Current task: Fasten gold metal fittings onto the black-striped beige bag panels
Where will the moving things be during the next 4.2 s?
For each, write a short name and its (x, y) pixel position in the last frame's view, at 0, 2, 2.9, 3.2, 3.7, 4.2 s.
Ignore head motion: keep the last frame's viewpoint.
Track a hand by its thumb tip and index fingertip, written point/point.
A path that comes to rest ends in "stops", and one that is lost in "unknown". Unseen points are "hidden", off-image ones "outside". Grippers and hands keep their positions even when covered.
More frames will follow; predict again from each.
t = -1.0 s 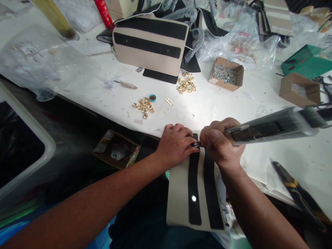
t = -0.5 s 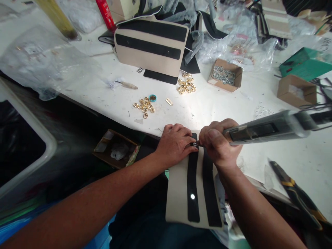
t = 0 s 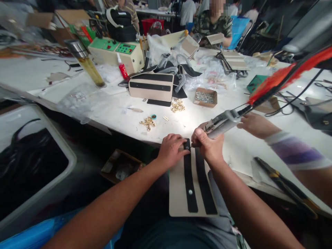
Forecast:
black-striped beige bag panel: (192, 181) (192, 194) (176, 179) (170, 176) (171, 183) (166, 180)
left hand: (189, 152)/(186, 141) (181, 185)/(177, 186) (194, 223)/(182, 178) (164, 176)/(170, 170) (165, 168)/(174, 171) (155, 151)/(167, 150)

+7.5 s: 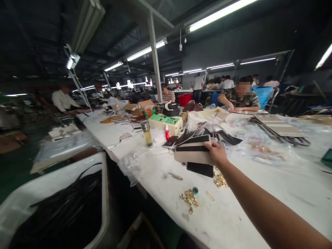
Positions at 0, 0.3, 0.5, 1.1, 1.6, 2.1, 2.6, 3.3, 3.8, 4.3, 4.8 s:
black-striped beige bag panel: (193, 150) (198, 176) outside outside outside outside outside outside outside outside outside
small gold metal fitting: hidden hidden hidden hidden (201, 207) outside outside outside outside outside hidden
right hand: (205, 142)/(204, 146) (200, 191)/(198, 189) unknown

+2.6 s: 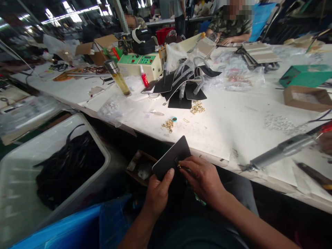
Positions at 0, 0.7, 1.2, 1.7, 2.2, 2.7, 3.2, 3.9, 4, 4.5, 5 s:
black-striped beige bag panel: (173, 165) (180, 164) (184, 165) (182, 166) (198, 170) (209, 179) (208, 168) (211, 166) (211, 169) (214, 171) (214, 173)
small gold metal fitting: (179, 166) (191, 163) (190, 164) (187, 162) hidden hidden hidden hidden hidden hidden hidden
left hand: (173, 169)/(175, 162) (180, 170)/(180, 161) (184, 176)/(185, 166) (187, 182)/(186, 164) (195, 197)/(188, 169) (208, 157)/(187, 130) (206, 149)/(203, 141) (205, 147)/(203, 142) (205, 147)/(203, 143) (205, 146)/(204, 143) (203, 146)/(202, 138)
right hand: (181, 168)/(178, 165) (195, 167)/(194, 168) (192, 166)/(191, 168) (192, 169)/(188, 165) (196, 181)/(191, 170) (218, 159)/(208, 154) (213, 151)/(209, 151) (210, 145)/(210, 151) (209, 146)/(211, 151) (210, 145)/(210, 148) (210, 146)/(210, 147)

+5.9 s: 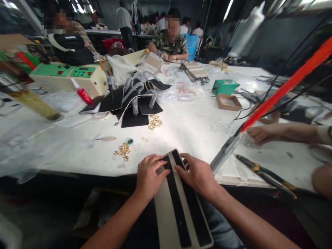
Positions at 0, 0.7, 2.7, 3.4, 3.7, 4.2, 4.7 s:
black-striped beige bag panel: (180, 204) (177, 185) (177, 197) (175, 200) (174, 199) (173, 198) (173, 194)

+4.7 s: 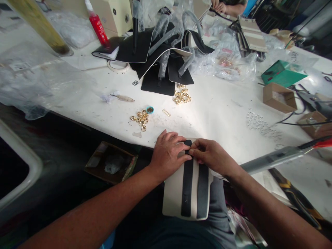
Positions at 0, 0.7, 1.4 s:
right hand: (190, 152)/(193, 154) (199, 150)/(201, 156) (250, 159)/(251, 150)

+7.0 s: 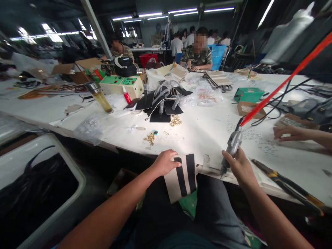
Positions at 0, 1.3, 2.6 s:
grey electric screwdriver: (232, 147) (230, 155) (230, 155)
black-striped beige bag panel: (181, 177) (158, 192) (143, 173)
left hand: (181, 165)/(177, 163) (161, 222)/(144, 186) (139, 178)/(145, 172)
right hand: (224, 150)/(228, 148) (154, 166)/(156, 170) (154, 170)/(155, 171)

